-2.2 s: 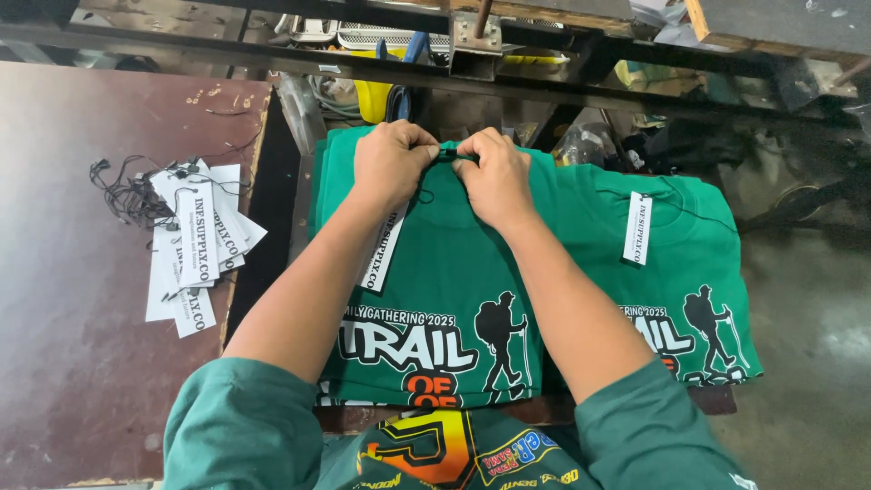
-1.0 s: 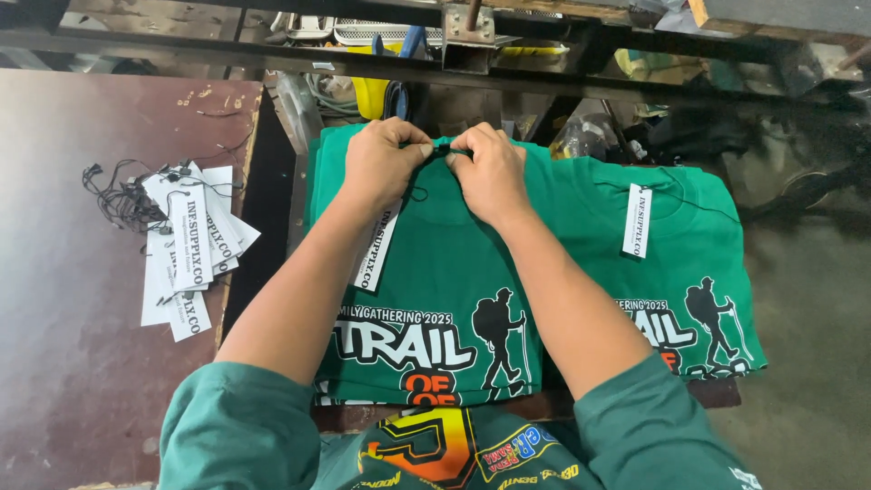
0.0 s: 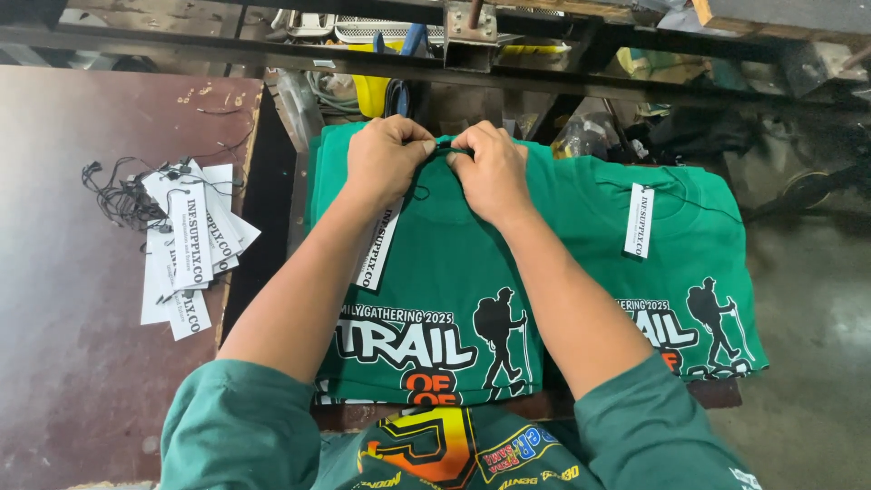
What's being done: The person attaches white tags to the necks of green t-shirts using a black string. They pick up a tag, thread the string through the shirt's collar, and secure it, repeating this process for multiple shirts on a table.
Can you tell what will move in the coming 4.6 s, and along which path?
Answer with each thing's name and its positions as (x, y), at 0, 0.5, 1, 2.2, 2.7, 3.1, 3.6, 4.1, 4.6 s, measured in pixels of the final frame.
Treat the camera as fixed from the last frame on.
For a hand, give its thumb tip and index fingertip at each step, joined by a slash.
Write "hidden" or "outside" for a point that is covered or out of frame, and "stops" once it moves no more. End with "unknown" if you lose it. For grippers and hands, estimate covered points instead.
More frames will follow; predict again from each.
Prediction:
white tag with black string: (378, 246) (379, 246) (379, 247) (378, 247) (380, 247) (380, 247) (378, 243) (475, 192) (471, 182)
left hand: (428, 145)/(431, 141) (432, 146)/(433, 140) (437, 148)/(436, 143) (433, 147)/(432, 143) (436, 147)/(435, 145) (439, 149)/(438, 146) (423, 128)/(431, 129) (445, 141)/(445, 136) (443, 108)/(431, 100)
right hand: (450, 160)/(456, 155) (451, 158)/(455, 155) (449, 159)/(455, 155) (448, 159)/(453, 156) (448, 160)/(454, 158) (454, 146)/(455, 137) (480, 140)/(479, 143) (604, 180)/(601, 182) (590, 199)/(586, 205)

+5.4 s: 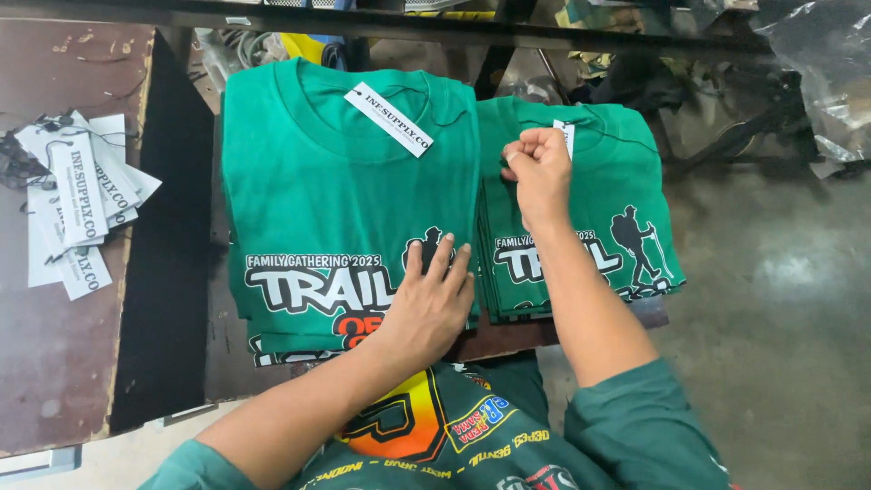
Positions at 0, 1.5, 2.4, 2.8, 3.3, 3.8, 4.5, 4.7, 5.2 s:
green printed t-shirt: (354, 207) (350, 203) (344, 201) (354, 207) (508, 169) (592, 196) (578, 193) (511, 191) (511, 191)
white tag with black string: (389, 118) (394, 119) (389, 113) (391, 112) (511, 89) (616, 132) (573, 129) stops
left hand: (466, 299)/(470, 276) (471, 305)/(471, 280) (386, 285)/(393, 259) (425, 313)/(422, 275) (496, 273)/(512, 249) (616, 284)/(620, 268) (568, 273)/(549, 213) (557, 263)/(538, 195) outside
right hand: (512, 153)/(523, 139) (459, 143)/(482, 127) (458, 123)/(473, 99) (463, 129)/(478, 103) (578, 99)/(598, 66) (648, 163)/(660, 142) (571, 148)/(575, 117) (561, 143)/(562, 113) (489, 104)/(497, 69)

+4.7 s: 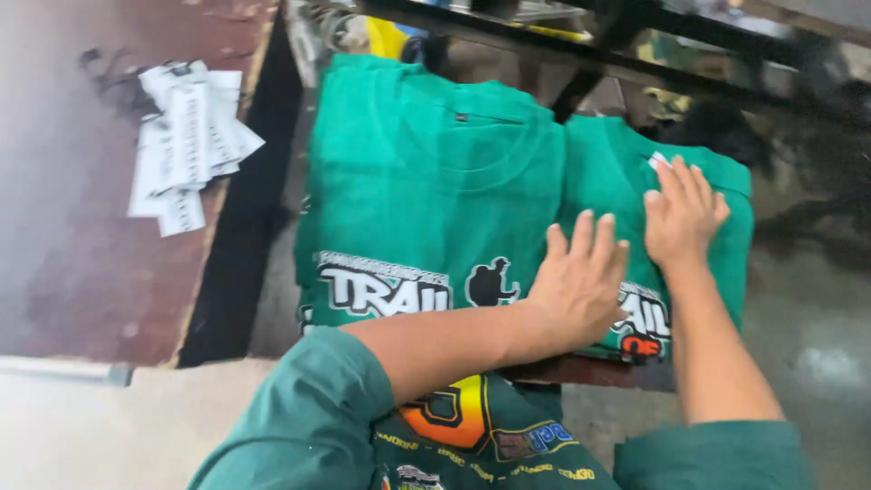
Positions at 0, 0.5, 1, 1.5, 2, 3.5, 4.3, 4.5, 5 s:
white tag with black string: hidden hidden hidden (113, 134) (62, 110) (310, 180) (391, 148) (433, 136) (457, 204)
left hand: (625, 312)/(623, 240) (131, 100)/(145, 82) (202, 121)/(174, 102) (96, 94)/(97, 90) (24, 43)/outside (254, 102)/(293, 102) (256, 106)/(277, 77) (247, 93)/(269, 70) (428, 248)/(411, 202)
right hand: (651, 191)/(659, 161) (600, 142)/(615, 108) (255, 108)/(251, 90) (265, 105)/(259, 100) (250, 134)/(243, 113) (304, 134)/(301, 105) (382, 97)/(364, 81) (422, 77)/(414, 61) (472, 166)/(468, 158)

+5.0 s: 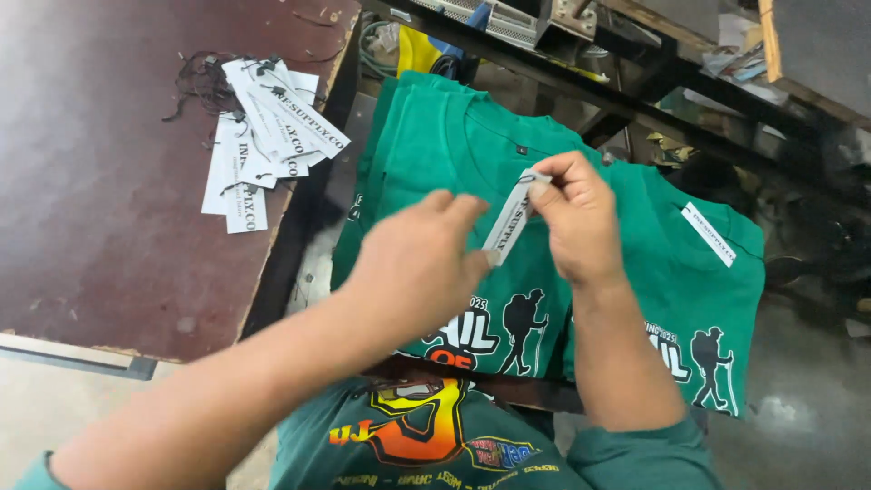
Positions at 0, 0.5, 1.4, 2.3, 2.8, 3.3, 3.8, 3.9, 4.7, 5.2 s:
white tag with black string: (513, 218) (503, 246) (486, 223) (484, 234) (403, 216) (417, 193) (421, 180) (417, 174) (410, 185) (410, 184)
left hand: (492, 260)/(478, 212) (498, 259)/(509, 198) (486, 230)/(504, 204) (491, 224)/(508, 204) (511, 185)/(515, 121) (546, 172)/(545, 156) (539, 129)/(541, 128) (522, 102)/(525, 100) (513, 133)/(508, 132) (509, 130)/(504, 131)
right hand: (533, 184)/(533, 176) (507, 224)/(507, 219) (503, 214)/(504, 206) (529, 196)/(530, 210) (579, 169)/(573, 178) (561, 152)/(559, 158) (563, 130)/(559, 134) (556, 133)/(555, 123) (528, 130)/(538, 129) (534, 154)/(538, 138)

